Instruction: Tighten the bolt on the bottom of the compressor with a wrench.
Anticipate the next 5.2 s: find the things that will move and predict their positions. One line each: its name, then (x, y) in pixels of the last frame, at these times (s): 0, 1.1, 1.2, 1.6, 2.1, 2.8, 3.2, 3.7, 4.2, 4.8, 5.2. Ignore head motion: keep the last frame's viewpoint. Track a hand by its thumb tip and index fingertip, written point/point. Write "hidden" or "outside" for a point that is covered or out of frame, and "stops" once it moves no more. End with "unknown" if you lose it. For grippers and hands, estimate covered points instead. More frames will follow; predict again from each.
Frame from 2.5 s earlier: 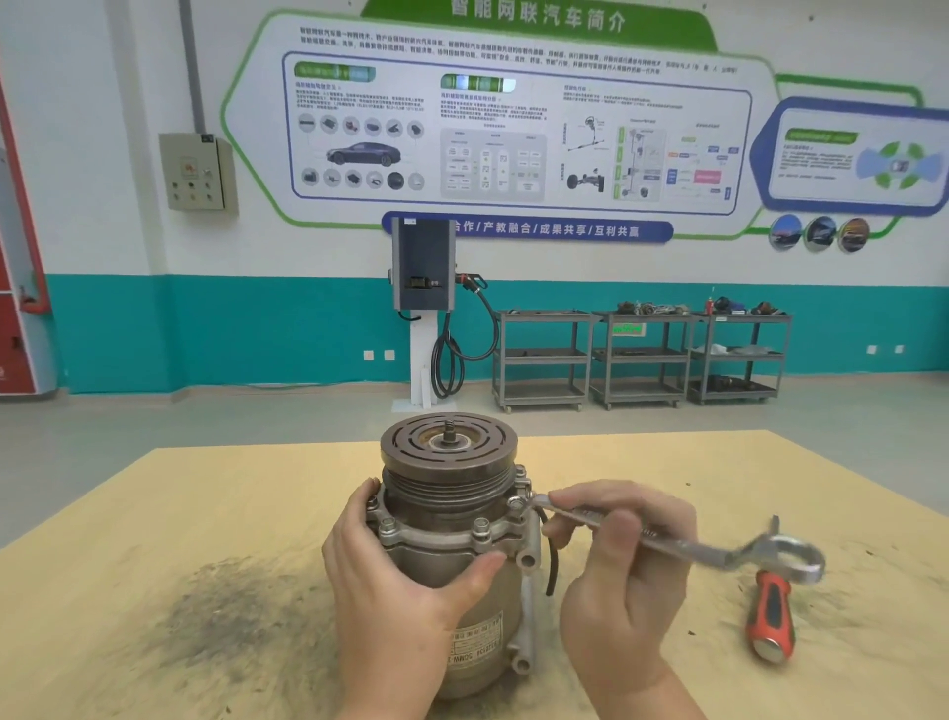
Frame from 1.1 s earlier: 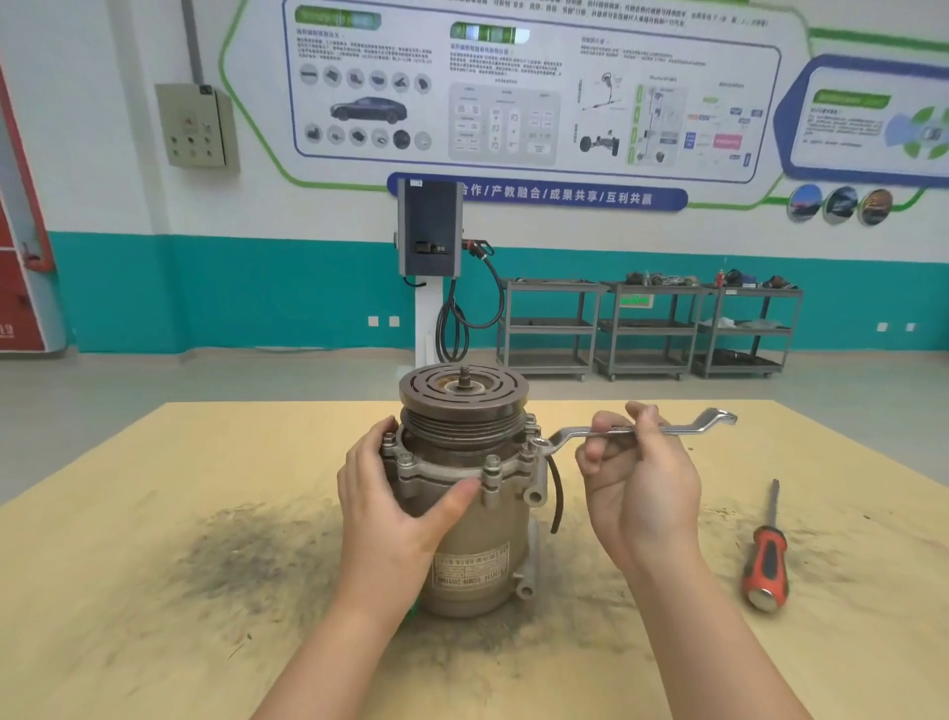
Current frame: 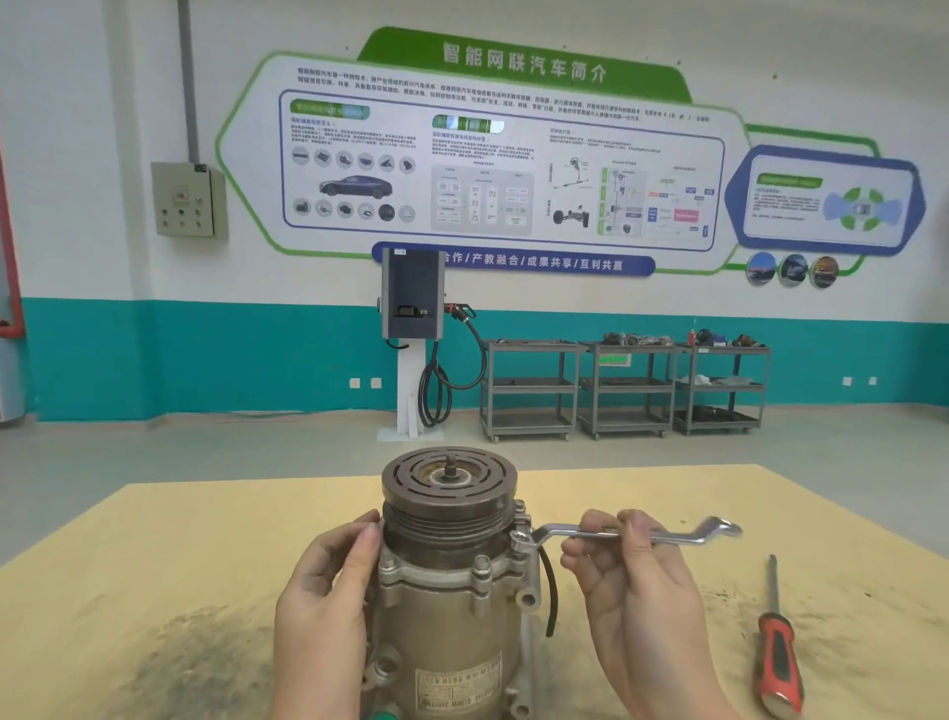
silver offset ring wrench: (629, 534) (649, 530) (651, 601) (508, 542) (615, 507) (654, 562) (610, 504) (531, 617) (607, 505) (502, 632) (631, 503)
left hand: (369, 531)/(379, 526) (372, 533)/(374, 526) (368, 536)/(374, 524) (348, 543)/(373, 537) (396, 561)/(395, 566) (431, 566)/(370, 515) (498, 616)/(354, 499) (479, 596)/(360, 500) (369, 546)/(380, 512) (439, 563)/(387, 509) (338, 546)/(372, 521)
right hand: (627, 511)/(609, 516) (644, 500)/(628, 508) (612, 560)/(594, 554) (479, 512)/(470, 516) (621, 484)/(617, 489) (591, 517)/(547, 516) (607, 480)/(602, 467) (488, 566)/(486, 555) (608, 483)/(595, 472) (469, 574)/(475, 562) (627, 480)/(616, 460)

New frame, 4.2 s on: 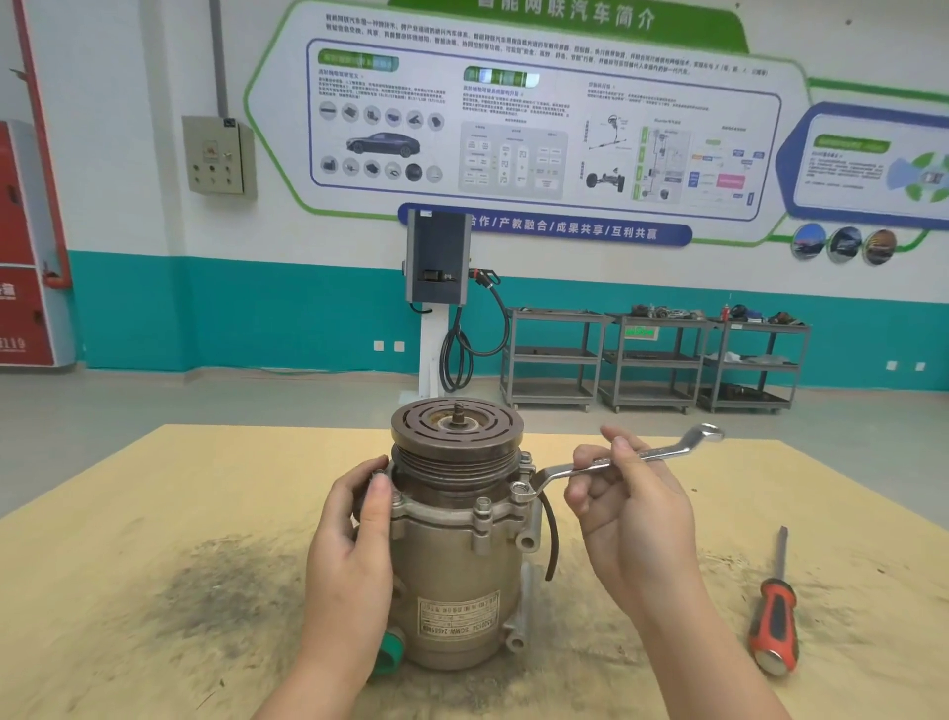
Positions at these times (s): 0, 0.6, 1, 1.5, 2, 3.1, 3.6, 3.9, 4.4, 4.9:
silver offset ring wrench: (615, 462) (498, 565) (639, 460) (608, 545) (644, 454) (636, 464) (626, 465) (575, 566) (643, 465) (618, 547)
left hand: (378, 482)/(391, 455) (443, 501)/(398, 451) (351, 484)/(384, 464) (325, 494)/(366, 476) (327, 480)/(379, 474) (488, 562)/(378, 447) (485, 566)/(375, 449) (492, 568)/(375, 448) (489, 564)/(378, 447) (490, 561)/(378, 448)
right hand: (618, 441)/(605, 429) (470, 510)/(477, 501) (637, 438)/(627, 418) (550, 492)/(524, 498) (643, 429)/(629, 416) (636, 448)/(627, 435) (627, 445)/(616, 443) (519, 503)/(502, 504) (635, 443)/(626, 421) (557, 492)/(529, 492)

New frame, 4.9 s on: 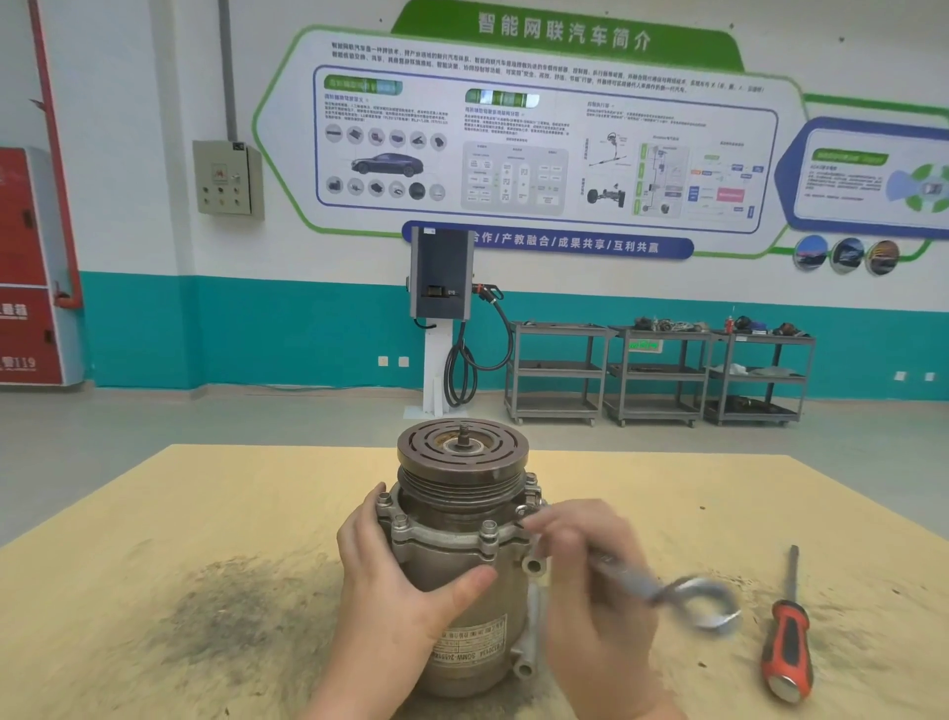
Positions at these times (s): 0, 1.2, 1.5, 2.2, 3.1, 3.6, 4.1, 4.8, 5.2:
silver offset ring wrench: (623, 574) (595, 471) (659, 558) (630, 475) (658, 490) (607, 475) (626, 636) (646, 469) (615, 479)
left hand: (495, 586)/(382, 471) (496, 594)/(385, 470) (491, 600)/(386, 473) (492, 587)/(391, 468) (493, 592)/(392, 472) (494, 590)/(384, 469) (500, 581)/(379, 479) (492, 557)/(387, 482) (501, 542)/(399, 473)
right hand: (561, 518)/(533, 518) (600, 430)/(580, 448) (621, 511)/(609, 505) (610, 469)/(616, 441) (617, 455)/(604, 446) (595, 467)/(597, 457) (575, 567)/(563, 568) (624, 464)/(626, 431) (604, 471)/(602, 462)

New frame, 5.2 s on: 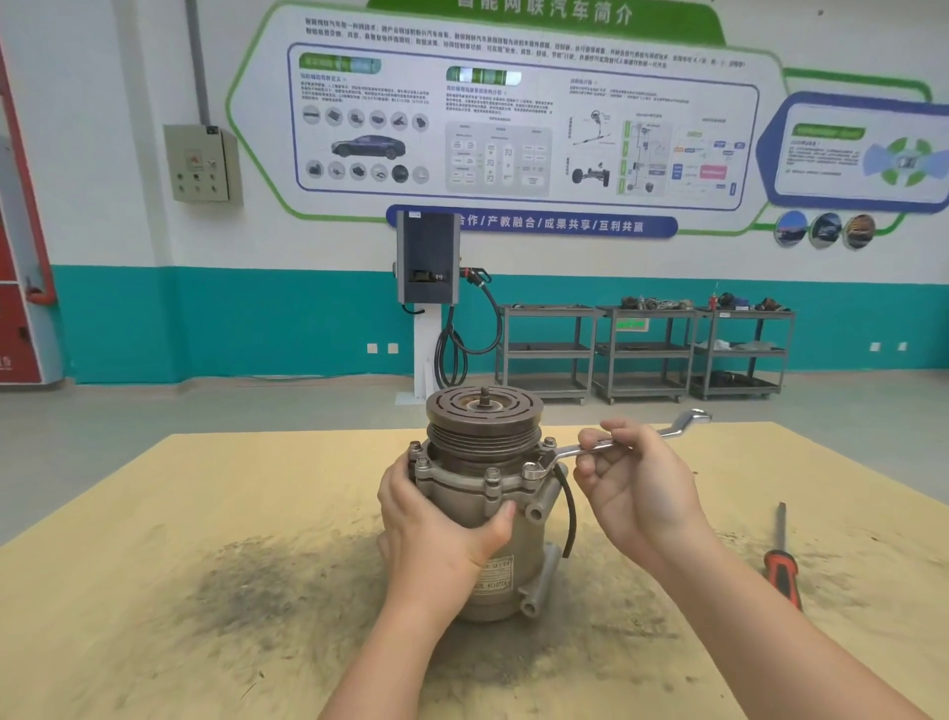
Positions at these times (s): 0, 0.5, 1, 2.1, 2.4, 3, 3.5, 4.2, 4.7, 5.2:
silver offset ring wrench: (620, 441) (510, 524) (650, 420) (658, 445) (652, 448) (661, 428) (658, 464) (661, 440) (660, 466) (627, 437)
left hand: (513, 505)/(410, 445) (498, 480)/(414, 452) (529, 502)/(411, 442) (533, 492)/(417, 430) (535, 491)/(418, 434) (523, 493)/(422, 434) (530, 495)/(424, 433) (547, 499)/(418, 461) stops
right hand: (609, 434)/(607, 425) (497, 498)/(496, 492) (652, 406)/(649, 384) (648, 413)/(621, 421) (659, 420)/(629, 424) (650, 407)/(617, 394) (640, 437)/(617, 435) (647, 423)/(657, 402) (634, 435)/(625, 439) (620, 416)/(613, 419)

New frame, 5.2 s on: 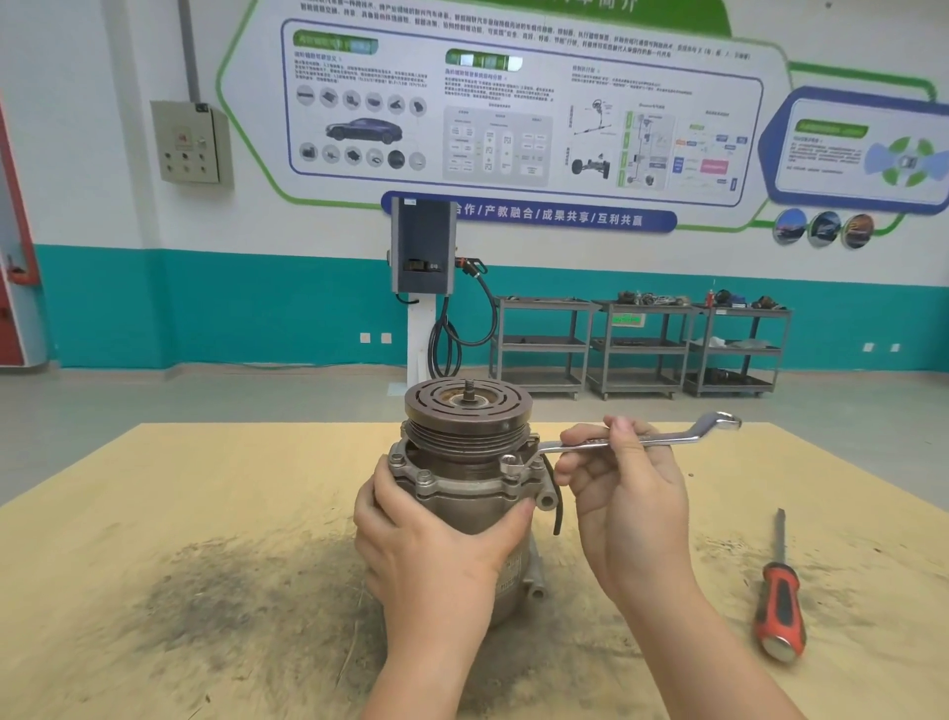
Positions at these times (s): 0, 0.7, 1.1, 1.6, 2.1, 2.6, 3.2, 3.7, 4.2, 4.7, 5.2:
silver offset ring wrench: (623, 442) (626, 464) (588, 427) (665, 517) (584, 451) (635, 433) (660, 471) (497, 513) (640, 432) (629, 448) (447, 532)
left hand: (534, 503)/(382, 454) (523, 505)/(391, 409) (505, 495)/(386, 414) (502, 496)/(392, 421) (501, 507)/(384, 417) (493, 499)/(376, 405) (494, 493)/(374, 408) (499, 524)/(395, 417) (490, 506)/(388, 412) (484, 503)/(383, 413) (467, 519)/(396, 434)
right hand: (616, 419)/(608, 423) (617, 450)/(615, 447) (579, 411)/(579, 404) (624, 461)/(630, 465) (528, 428)/(516, 414) (619, 429)/(619, 412) (624, 446)/(626, 439) (490, 483)/(477, 476) (624, 429)/(622, 402) (611, 443)/(614, 429) (451, 505)/(452, 492)

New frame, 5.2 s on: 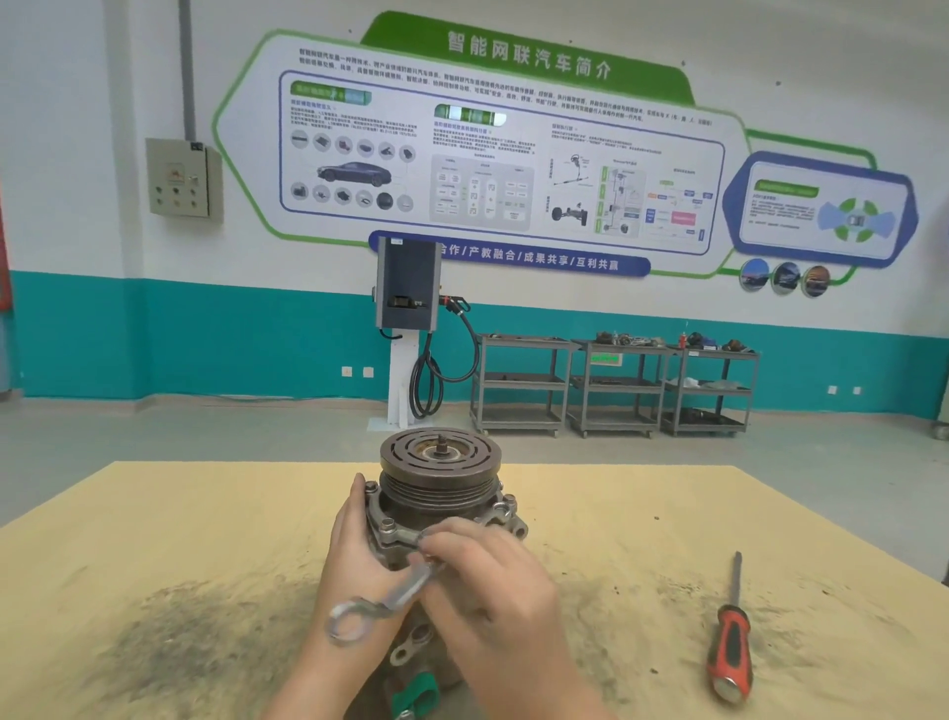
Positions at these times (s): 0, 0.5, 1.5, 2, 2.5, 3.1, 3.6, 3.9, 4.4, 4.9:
silver offset ring wrench: (415, 579) (612, 503) (615, 547) (595, 510) (421, 600) (599, 505) (609, 592) (438, 603) (595, 504) (616, 566)
left hand: (436, 565)/(373, 481) (449, 557)/(365, 465) (445, 550)/(377, 472) (435, 551)/(380, 476) (439, 557)/(383, 473) (429, 549)/(375, 468) (442, 540)/(379, 466) (443, 550)/(380, 472) (435, 546)/(382, 469) (433, 548)/(378, 470)
right hand: (421, 552)/(422, 540) (600, 492)/(608, 475) (581, 505)/(545, 504) (600, 493)/(589, 496) (424, 562)/(432, 554) (595, 487)/(592, 487) (586, 511)/(562, 543) (426, 560)/(434, 554) (575, 492)/(582, 488) (611, 496)/(578, 533)

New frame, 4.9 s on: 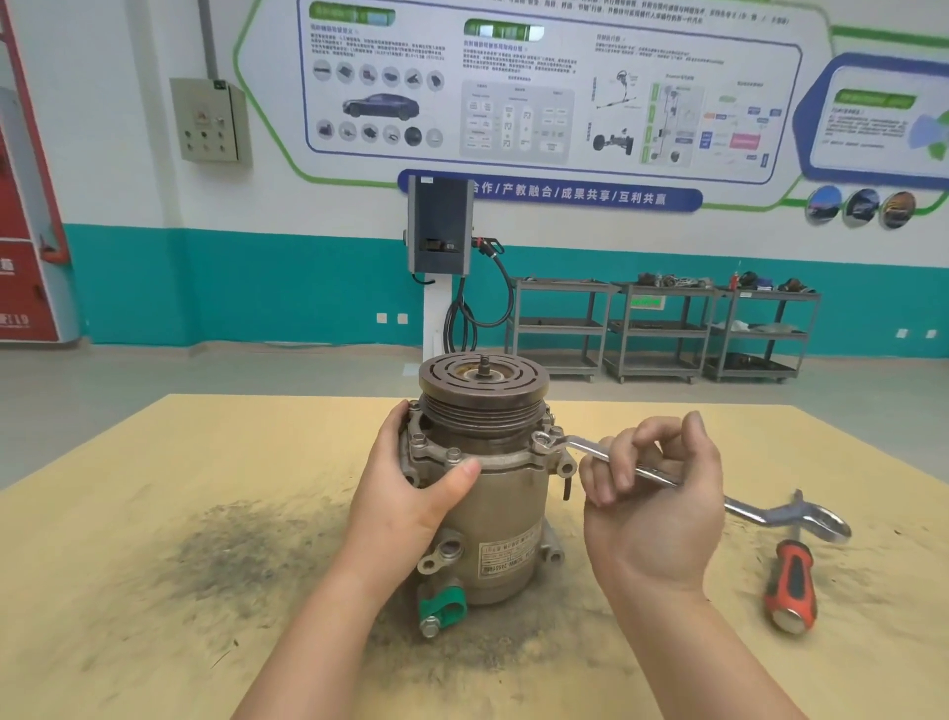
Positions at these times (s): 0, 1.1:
silver offset ring wrench: (682, 487) (657, 435)
right hand: (678, 414)/(640, 451) (638, 425)/(633, 401)

